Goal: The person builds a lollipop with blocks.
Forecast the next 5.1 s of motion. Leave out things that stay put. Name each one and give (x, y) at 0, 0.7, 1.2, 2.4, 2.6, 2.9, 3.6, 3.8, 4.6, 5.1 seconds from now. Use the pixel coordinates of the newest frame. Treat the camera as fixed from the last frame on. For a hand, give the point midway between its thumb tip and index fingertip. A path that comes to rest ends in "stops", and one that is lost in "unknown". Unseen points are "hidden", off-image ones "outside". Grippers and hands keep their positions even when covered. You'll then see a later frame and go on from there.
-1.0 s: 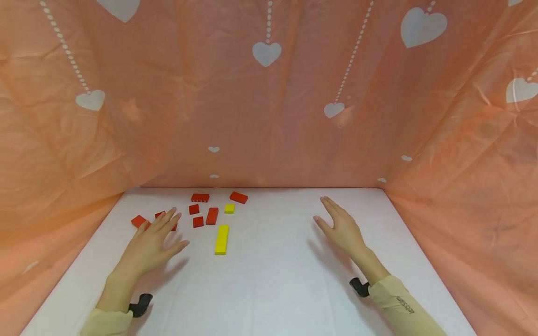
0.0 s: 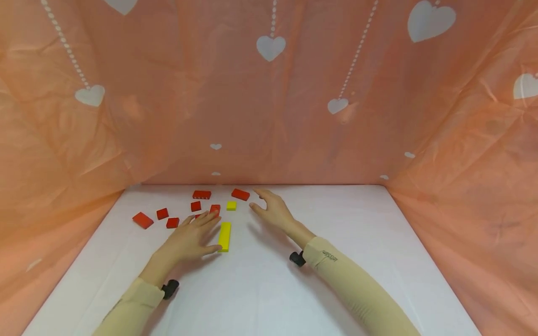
long yellow block: (224, 236) (224, 236) (225, 236) (241, 233) (252, 236) (266, 246) (278, 262) stops
small yellow square block: (231, 205) (231, 205) (231, 205) (247, 199) (258, 203) (274, 215) (285, 236) (283, 238) (278, 240) (278, 241)
left hand: (216, 234) (222, 239) (222, 239) (239, 237) (251, 240) (266, 250) (277, 265) (277, 265) (274, 269) (274, 269)
right hand: (248, 196) (231, 203) (229, 204) (246, 201) (257, 203) (272, 216) (284, 236) (283, 238) (276, 239) (276, 240)

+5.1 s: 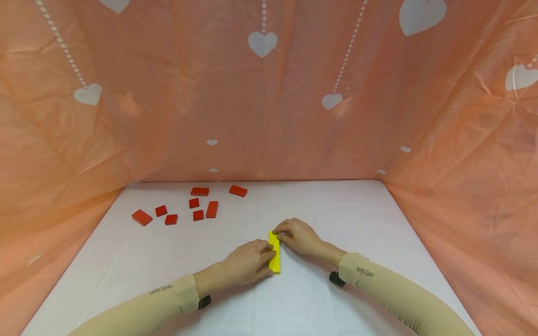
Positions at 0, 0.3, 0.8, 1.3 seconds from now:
left hand: (270, 264) (270, 265) (271, 263) (252, 230)
right hand: (272, 236) (273, 236) (272, 235) (277, 226)

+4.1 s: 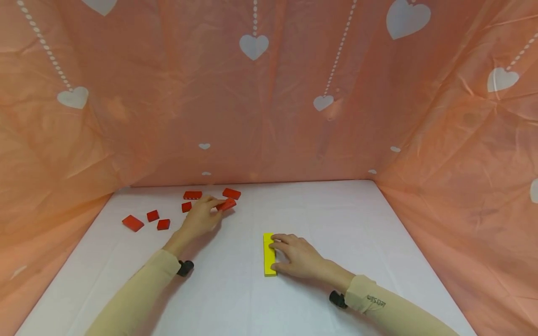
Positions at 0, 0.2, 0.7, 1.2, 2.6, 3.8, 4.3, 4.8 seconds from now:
red rectangular block: (226, 205) (237, 206) (261, 216) (268, 227) stops
left hand: (221, 208) (232, 209) (255, 219) (263, 230) (261, 229) (187, 218) stops

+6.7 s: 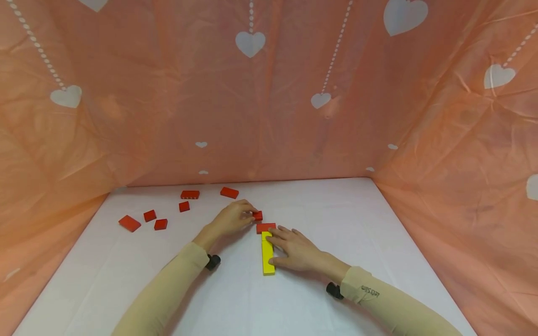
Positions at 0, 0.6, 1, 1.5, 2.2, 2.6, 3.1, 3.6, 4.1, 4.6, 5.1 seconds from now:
small red square block: (184, 206) (184, 206) (184, 206) (184, 206) (184, 206) (184, 206) (184, 206) (184, 206) (184, 206) (192, 203) (216, 200)
left hand: (253, 218) (256, 220) (257, 220) (257, 221) (251, 214) (219, 201) (189, 201) (179, 207) (178, 207) (187, 204) (211, 202)

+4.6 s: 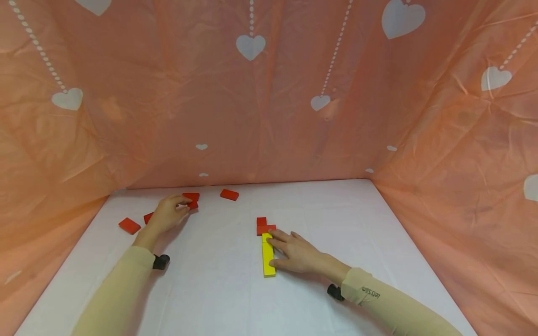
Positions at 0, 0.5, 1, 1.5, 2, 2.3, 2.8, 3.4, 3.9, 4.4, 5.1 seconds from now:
small red square block: (192, 204) (217, 202) (244, 202) (265, 209) (272, 216) (271, 220) stops
left hand: (187, 205) (211, 204) (239, 205) (260, 211) (267, 220) (267, 223) (270, 219) (270, 220) (270, 221) (256, 206) (231, 197)

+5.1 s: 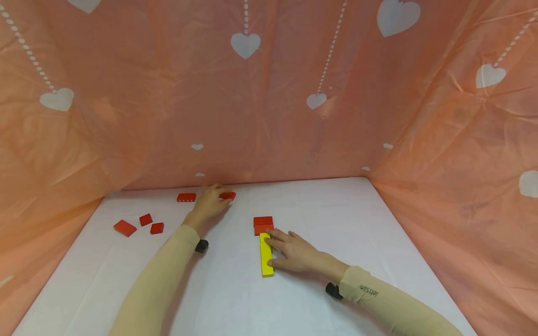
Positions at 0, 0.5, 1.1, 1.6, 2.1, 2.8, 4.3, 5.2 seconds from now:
red rectangular block: (227, 195) (227, 194) (228, 195) (237, 198) (243, 214) (247, 218) stops
left hand: (228, 197) (227, 199) (227, 200) (236, 206) (241, 221) (243, 224) (241, 218) (157, 214)

